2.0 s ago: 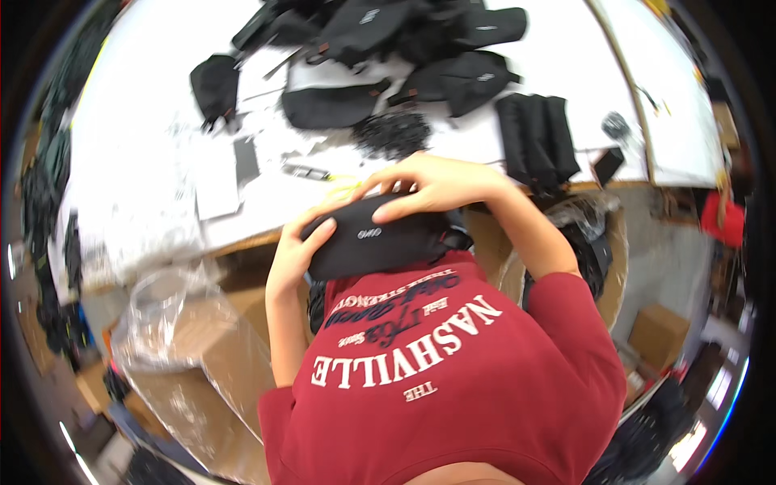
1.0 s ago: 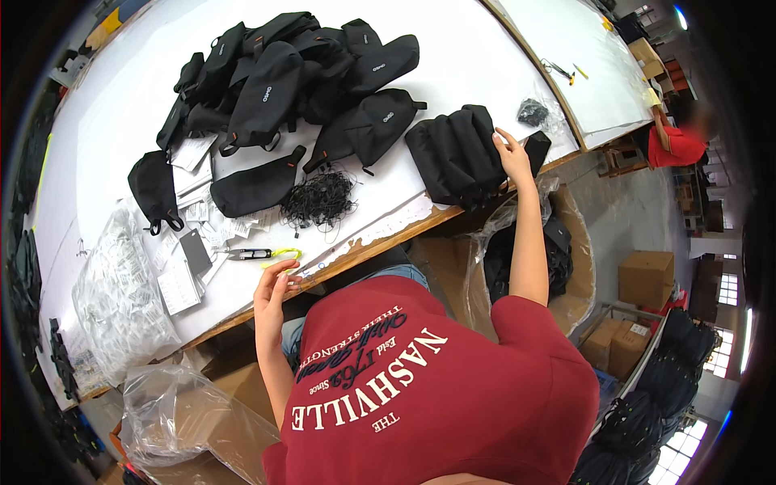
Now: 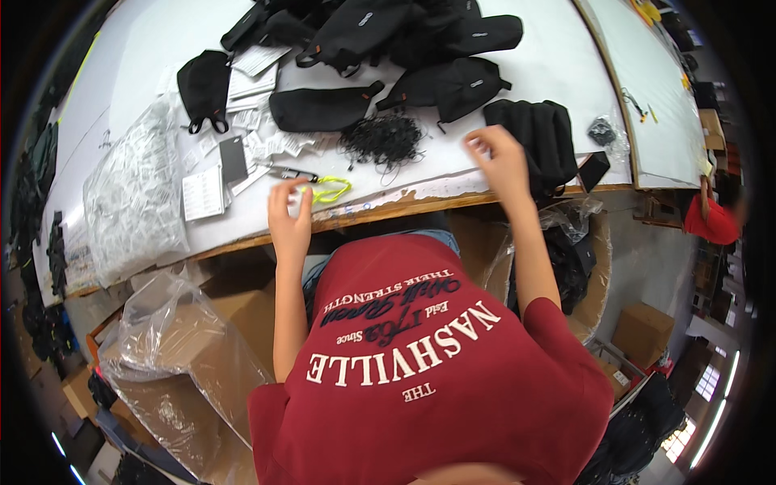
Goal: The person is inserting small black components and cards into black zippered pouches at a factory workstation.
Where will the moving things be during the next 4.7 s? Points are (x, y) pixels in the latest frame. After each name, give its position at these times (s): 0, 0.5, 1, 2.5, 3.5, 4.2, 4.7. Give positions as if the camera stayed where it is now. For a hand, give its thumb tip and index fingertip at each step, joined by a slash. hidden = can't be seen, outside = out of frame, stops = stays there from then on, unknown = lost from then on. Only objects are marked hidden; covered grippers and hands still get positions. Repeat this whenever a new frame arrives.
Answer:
black and white hang tag cards: hidden hidden (195, 194) (267, 177) (345, 199) (353, 218) (358, 187)
thin black tag string: hidden hidden (442, 135) (412, 120) (357, 166) (357, 174) (371, 160)
left hand: (308, 192)/(304, 183) (230, 192)/(208, 182) (187, 193)/(185, 190) (262, 174)/(257, 158) (351, 196)/(346, 166) (348, 190)/(354, 173) (304, 85)/(282, 69)
right hand: (469, 144)/(472, 136) (397, 177)/(405, 174) (433, 139)/(440, 137) (406, 150)/(397, 115) (360, 174)/(359, 171) (363, 175)/(362, 183) (378, 163)/(370, 172)

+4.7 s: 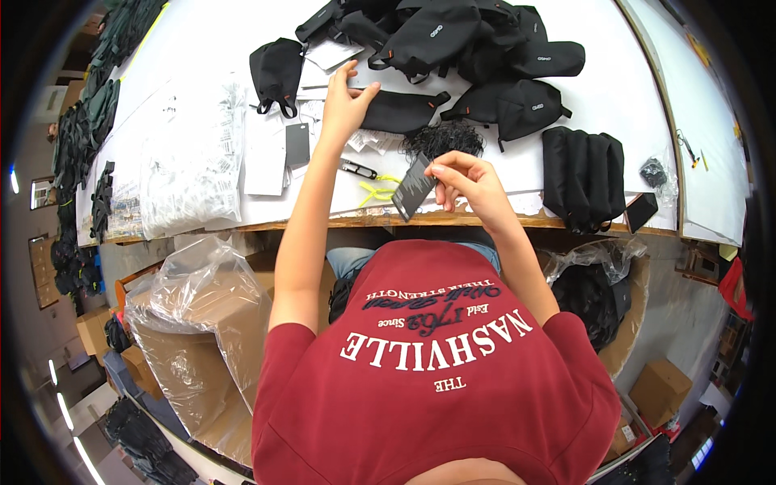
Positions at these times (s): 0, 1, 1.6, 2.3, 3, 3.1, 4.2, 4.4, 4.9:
black zippered pouch: (428, 36) (430, 128) (426, 128) (423, 134) (425, 131) (425, 131) (425, 133) (450, 136) (437, 165)
black and white hang tag cards: (415, 187) (427, 213) (411, 209) (412, 216) (423, 218) (423, 218) (455, 238) (469, 232) (464, 229)
thin black tag string: (430, 164) hidden (431, 170) (415, 182) (428, 172) (428, 172) hidden hidden hidden
left hand: (376, 84)/(356, 65) (412, 177)/(415, 171) (415, 174)/(418, 168) (409, 173)/(410, 167) (424, 183)/(421, 182) (425, 184)/(422, 183) (453, 225)/(452, 219) (461, 231)/(463, 221) (423, 186)/(427, 169)
right hand: (437, 167)/(428, 175) (425, 183)/(421, 180) (447, 173)/(447, 165) (418, 190)/(422, 190) (437, 165)/(429, 172) (436, 166)/(429, 173) (421, 166)/(431, 129) (453, 158)/(456, 130) (469, 172)/(458, 155)

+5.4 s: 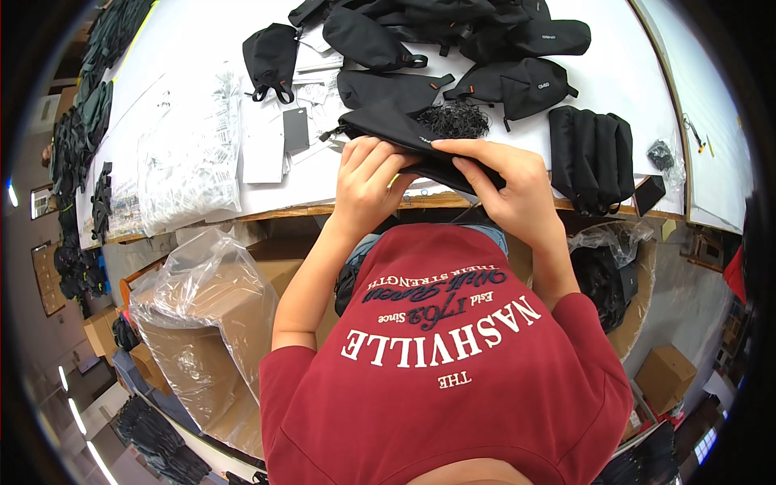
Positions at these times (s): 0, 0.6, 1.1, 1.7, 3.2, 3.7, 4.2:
black zippered pouch: (422, 148) (380, 171) (404, 230) (406, 231) (417, 201) (413, 207) (395, 141)
black and white hang tag cards: (469, 207) (466, 200) (502, 99) (439, 124) hidden hidden hidden
left hand: (411, 172)/(411, 159) (361, 197)/(346, 194) (387, 247)/(369, 245) (396, 243)/(374, 239) (368, 115)/(360, 116) (362, 117)/(354, 114) (357, 146)/(350, 118)
right hand: (460, 160)/(445, 142) (450, 214)/(444, 195) (503, 113)/(489, 117) (444, 120)/(438, 143) (455, 219)/(461, 208) (445, 226)/(455, 213) (437, 177)/(454, 169)

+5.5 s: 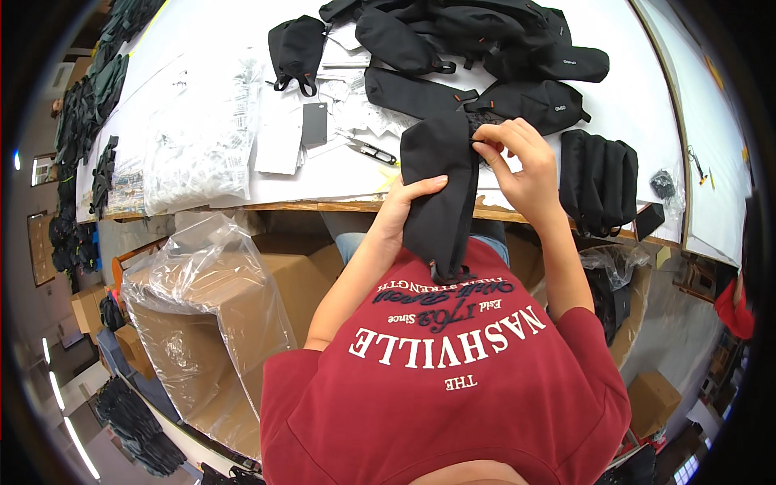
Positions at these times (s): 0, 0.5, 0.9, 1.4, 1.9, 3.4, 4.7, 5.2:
black zippered pouch: (438, 192) (429, 214) (392, 161) (393, 170) (402, 180) (416, 181) (650, 168) (640, 188)
left hand: (442, 180)/(448, 163) (430, 144)/(448, 139) (358, 80)/(387, 86) (379, 88)/(394, 88) (381, 94)/(407, 94) (385, 165)/(373, 137) (336, 158)/(327, 138) (299, 151)/(274, 138)
right hand: (482, 144)/(486, 138) (460, 156)/(461, 149) (424, 219)/(421, 211) (426, 206)/(426, 198) (432, 181)/(432, 175) (463, 171)/(458, 136) (651, 211)/(666, 194) (634, 209)/(639, 202)

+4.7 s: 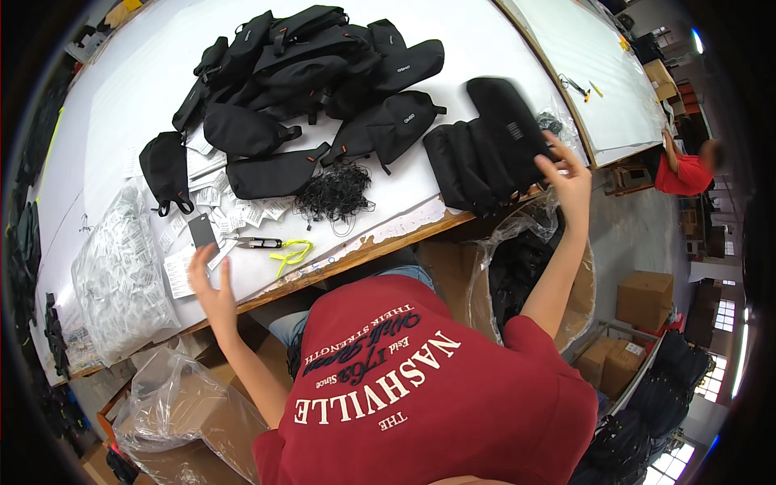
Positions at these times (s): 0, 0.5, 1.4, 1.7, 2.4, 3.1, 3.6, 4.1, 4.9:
black zippered pouch: (510, 129) (520, 144) stops
black and white hang tag cards: (184, 272) (184, 267) (187, 267) (209, 273) (239, 266) (289, 275) (282, 274) (308, 301) (361, 250)
thin black tag string: hidden hidden hidden (371, 179) (357, 129) (301, 220) (297, 235) (316, 267) (350, 224)
left hand: (231, 263)/(217, 247) (204, 263)/(179, 260) (194, 269)/(162, 269) (214, 275)/(182, 268) (248, 274)/(224, 256) (297, 263)/(286, 255) (295, 271)/(285, 263) (304, 271)/(309, 268) (340, 209)/(336, 210)
right hand: (537, 161)/(547, 136) (526, 163)/(529, 153) (388, 185)/(394, 181) (373, 182)/(379, 180) (370, 123)/(371, 123) (319, 230)/(305, 210) (306, 247)/(301, 226) (322, 269)/(325, 262) (358, 225)/(359, 233)

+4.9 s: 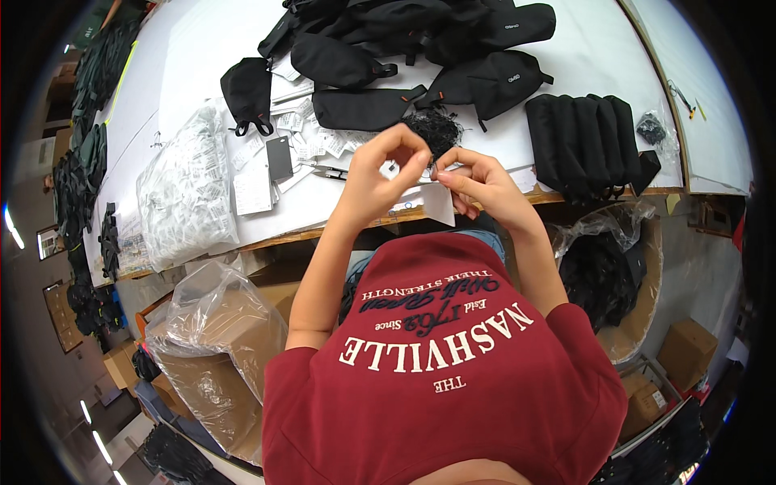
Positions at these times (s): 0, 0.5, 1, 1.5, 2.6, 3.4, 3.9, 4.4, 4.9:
black zippered pouch: (360, 109) (342, 117) (338, 165) (340, 162) (337, 163) (336, 166) (360, 174) (363, 182) (385, 191)
black and white hang tag cards: (438, 201) (443, 191) (365, 221) (379, 214) (386, 176) (387, 183) (419, 185) (438, 211) (442, 211)
thin black tag string: (433, 172) (443, 179) (364, 202) (377, 195) (395, 187) (392, 198) hidden hidden hidden
left hand: (424, 154)/(420, 155) (402, 112)/(399, 103) (358, 211)/(352, 203) (343, 200)/(342, 199) (388, 192)/(389, 191) (382, 203)/(383, 200) (413, 238)/(413, 235) (379, 203)/(379, 173) (376, 209)/(373, 195)
right hand: (441, 175)/(440, 184) (447, 180)/(448, 183) (373, 205)/(373, 198) (393, 191)/(396, 184) (395, 179)/(394, 173) (408, 153)/(407, 155) (400, 155)/(386, 168) (390, 171)/(390, 163) (398, 175)/(396, 169)

